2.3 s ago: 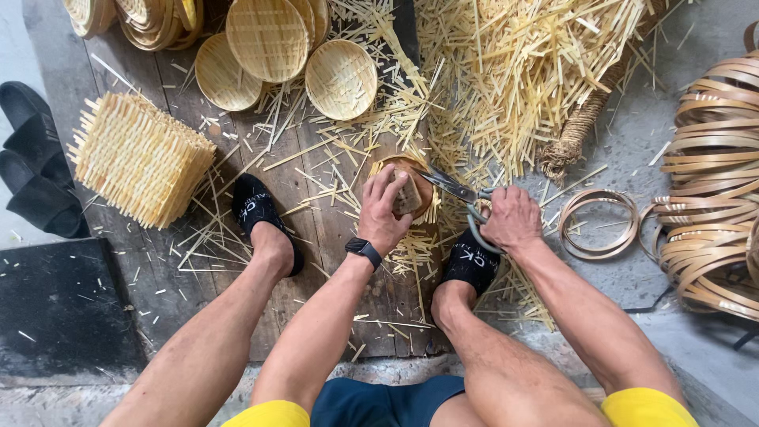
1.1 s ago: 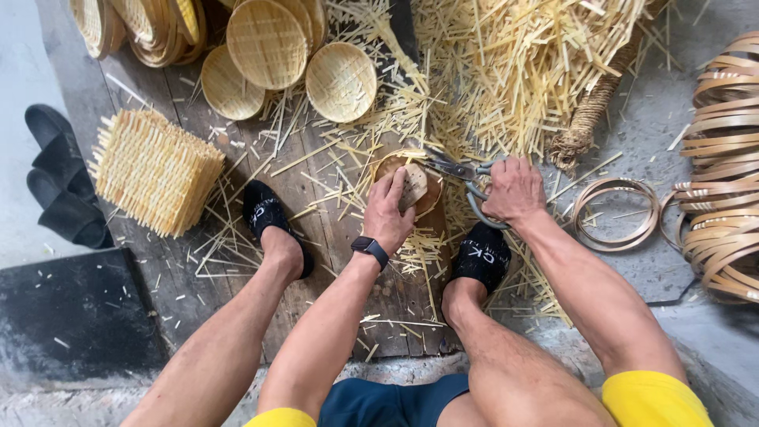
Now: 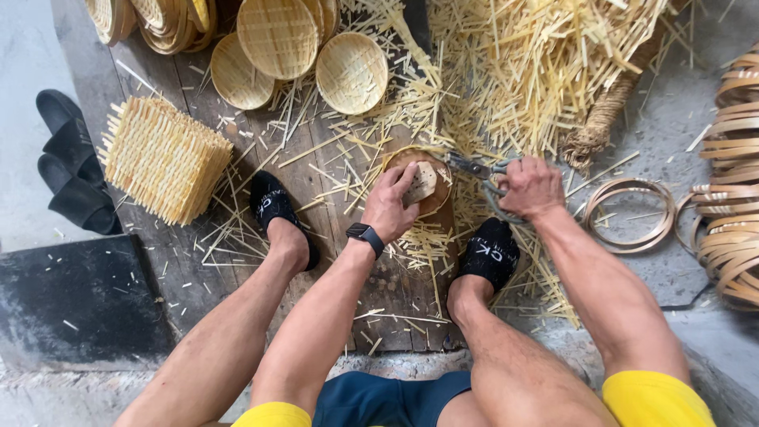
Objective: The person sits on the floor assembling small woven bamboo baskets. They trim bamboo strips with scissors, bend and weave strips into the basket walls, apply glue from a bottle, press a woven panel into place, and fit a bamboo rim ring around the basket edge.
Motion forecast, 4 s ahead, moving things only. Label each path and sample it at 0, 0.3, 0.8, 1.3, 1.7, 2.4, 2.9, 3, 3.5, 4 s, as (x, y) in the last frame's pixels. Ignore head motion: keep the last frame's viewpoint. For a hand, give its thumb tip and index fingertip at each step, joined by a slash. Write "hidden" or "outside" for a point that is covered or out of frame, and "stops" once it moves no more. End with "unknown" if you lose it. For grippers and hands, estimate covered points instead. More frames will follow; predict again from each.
left hand: (412, 206)/(412, 164) (411, 207)/(414, 165) (426, 212)/(419, 172) (424, 214)/(431, 176) (428, 211)/(426, 171) (428, 200)/(397, 158) (423, 200)/(387, 163) (425, 200)/(400, 161) (408, 211)/(424, 170) (427, 218)/(437, 185)
right hand: (509, 173)/(518, 181) (506, 192)/(532, 169) (524, 178)/(528, 183) (513, 166)/(520, 170) (497, 192)/(526, 172) (511, 179)/(519, 176) (509, 177)/(524, 177) (493, 186)/(518, 175) (481, 190)/(509, 172) (489, 186)/(507, 175)

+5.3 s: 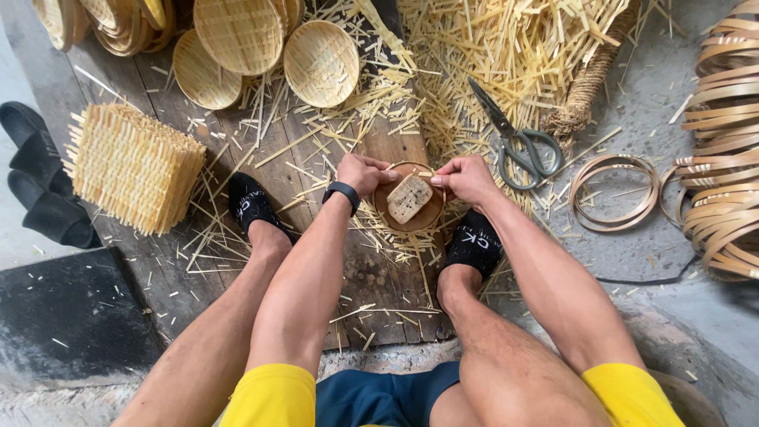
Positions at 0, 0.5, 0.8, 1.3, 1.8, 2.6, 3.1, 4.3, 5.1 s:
small round woven basket: (409, 197) (409, 197) (408, 201) (413, 182) (413, 172) hidden hidden hidden hidden
wooden disc mold with block handle: (409, 198) (408, 196) (406, 202) (422, 195) (429, 192) (469, 185) (433, 185) (409, 175) hidden
square woven bamboo panel: (128, 167) (128, 167) (128, 167) (128, 167) (128, 167) (128, 167) (128, 167) (196, 103) (393, 183)
left hand: (393, 175)/(385, 170) (381, 204)/(389, 206) (385, 212)/(390, 215) (393, 203)/(395, 195) (393, 169)/(400, 172) outside (414, 171)/(406, 161) (240, 135)/(246, 143) (368, 188)/(359, 183)
right hand: (433, 179)/(435, 177) (440, 199)/(443, 205) (437, 209)/(442, 209) (447, 194)/(433, 204) (430, 202)/(433, 195) (480, 186)/(467, 185) (450, 178)/(446, 175) (472, 161)/(457, 163) (429, 182)/(437, 177)

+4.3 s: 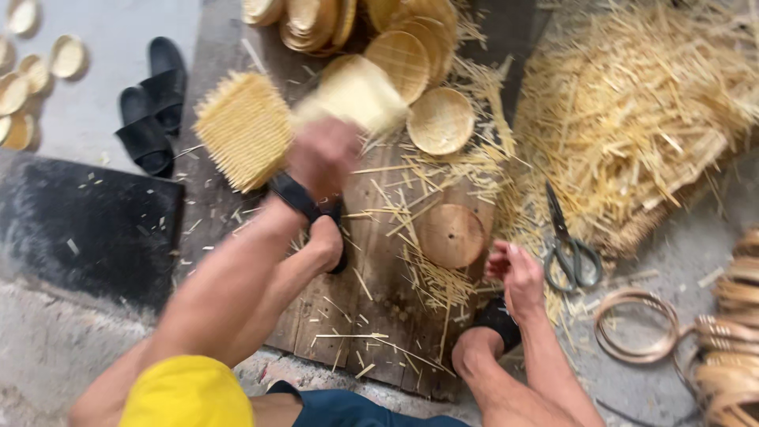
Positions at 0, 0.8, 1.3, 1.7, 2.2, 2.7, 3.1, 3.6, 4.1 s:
square woven bamboo panel: (352, 102) (447, 234) (441, 230) (449, 234) stops
bamboo rim ring: (637, 326) (637, 326) (637, 326) (618, 323) (586, 330) (533, 373) (474, 317) (455, 290) (450, 238)
left hand: (347, 139)/(350, 147) (408, 231)/(401, 223) (386, 224)/(381, 217) (361, 198)/(344, 183) (496, 213)/(496, 220) (487, 210)/(478, 264) (441, 174)/(447, 195) (451, 184)/(431, 206) (420, 209)/(420, 205)
right hand: (513, 245)/(497, 242) (467, 248)/(475, 247) (460, 243)/(472, 238) (611, 311)/(630, 300) (550, 273)/(553, 266) (500, 267)/(510, 257) (567, 203)/(528, 220) (523, 204)/(519, 243) (485, 229)/(492, 225)

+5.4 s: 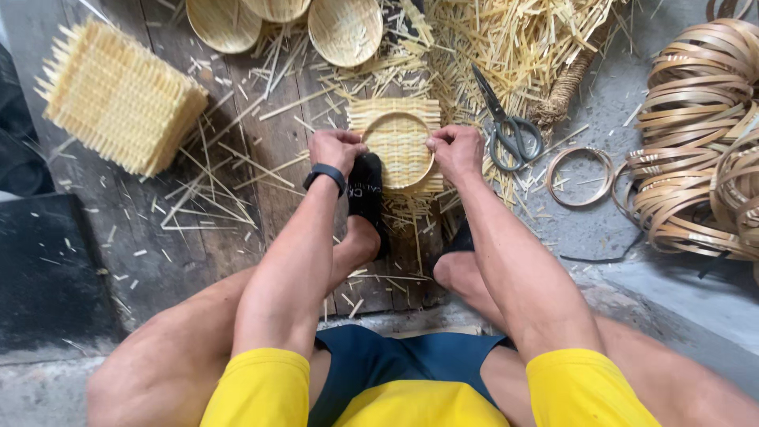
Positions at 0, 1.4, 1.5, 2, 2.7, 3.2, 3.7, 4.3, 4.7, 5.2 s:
bamboo rim ring: (397, 151) (402, 160) (402, 162) (396, 157) (393, 153) (392, 157) (388, 150) (437, 97) (488, 162) (486, 185)
left hand: (363, 148)/(356, 140) (405, 117)/(400, 123) (404, 118)/(400, 124) (400, 139)/(387, 104) (390, 137)/(383, 112) (381, 125)/(374, 124) (397, 164)/(406, 140) (423, 145)/(425, 137) (464, 165)/(481, 152) (468, 184)/(482, 175)
right hand: (430, 142)/(432, 137) (434, 133)/(435, 138) (424, 132)/(428, 141) (424, 134)/(428, 136) (419, 141)/(423, 140) (416, 140)/(421, 144) (421, 134)/(426, 138) (492, 86)/(496, 94) (518, 172)/(506, 156) (511, 186)/(503, 174)

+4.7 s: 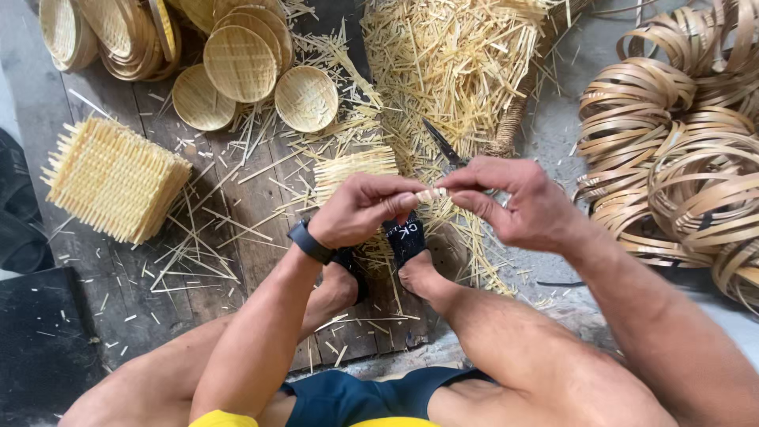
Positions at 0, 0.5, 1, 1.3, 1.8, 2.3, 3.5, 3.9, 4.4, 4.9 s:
bamboo rim ring: (432, 197) (434, 217) (437, 241) (434, 258) (429, 274) (432, 277) (419, 230) (422, 261) (423, 267) (421, 252)
left hand: (413, 201)/(429, 189) (419, 218)/(432, 209) (421, 238)/(431, 238) (421, 248)/(424, 254) (424, 269)/(428, 273) (427, 276)/(427, 280) (409, 215)/(412, 215) (413, 256)/(413, 273) (417, 264)/(416, 272) (405, 235)/(402, 253)
right hand: (455, 202)/(444, 189) (455, 216)/(445, 206) (460, 240)/(449, 234) (449, 251)/(447, 268) (440, 274)/(450, 281) (438, 280)/(450, 287) (440, 228)/(425, 211) (430, 261)/(420, 258) (430, 269)/(431, 266) (444, 243)/(436, 239)

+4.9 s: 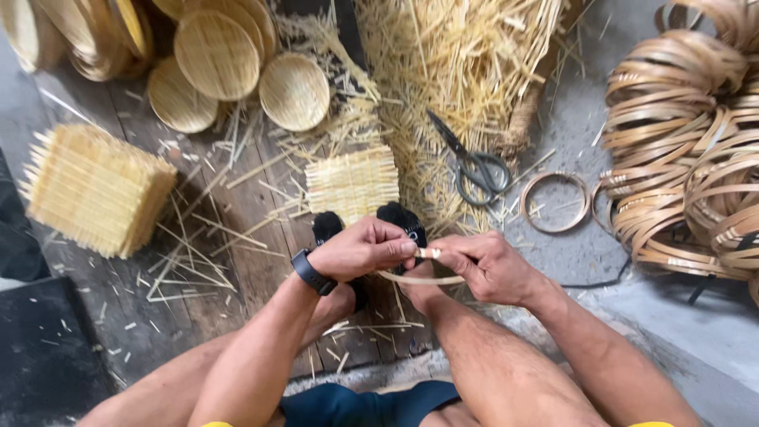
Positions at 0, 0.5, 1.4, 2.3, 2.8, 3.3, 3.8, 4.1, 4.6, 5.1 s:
bamboo rim ring: (423, 266) (398, 162) (432, 198) (446, 231) (470, 237) hidden hidden hidden hidden hidden
bamboo rim ring: (555, 203) (555, 203) (555, 203) (555, 203) (555, 203) (551, 204) (540, 185) (486, 192) (466, 222) (426, 159)
left hand: (406, 247)/(403, 266) (387, 180)/(401, 181) (393, 219)/(405, 209) (405, 227)/(422, 223) (422, 220)/(445, 220) (403, 84)/(391, 25) (387, 193)/(383, 175) (425, 174)/(438, 163) (433, 204)/(446, 195) (404, 194)/(407, 178)
right hand: (448, 257)/(439, 252) (467, 223)/(488, 176) (454, 203)/(466, 216) (465, 263)/(481, 270) (497, 245)/(499, 253) (518, 229)/(532, 222) (531, 206)/(534, 203) (536, 208)/(521, 201) (477, 208)/(466, 192) (542, 215)/(559, 207)

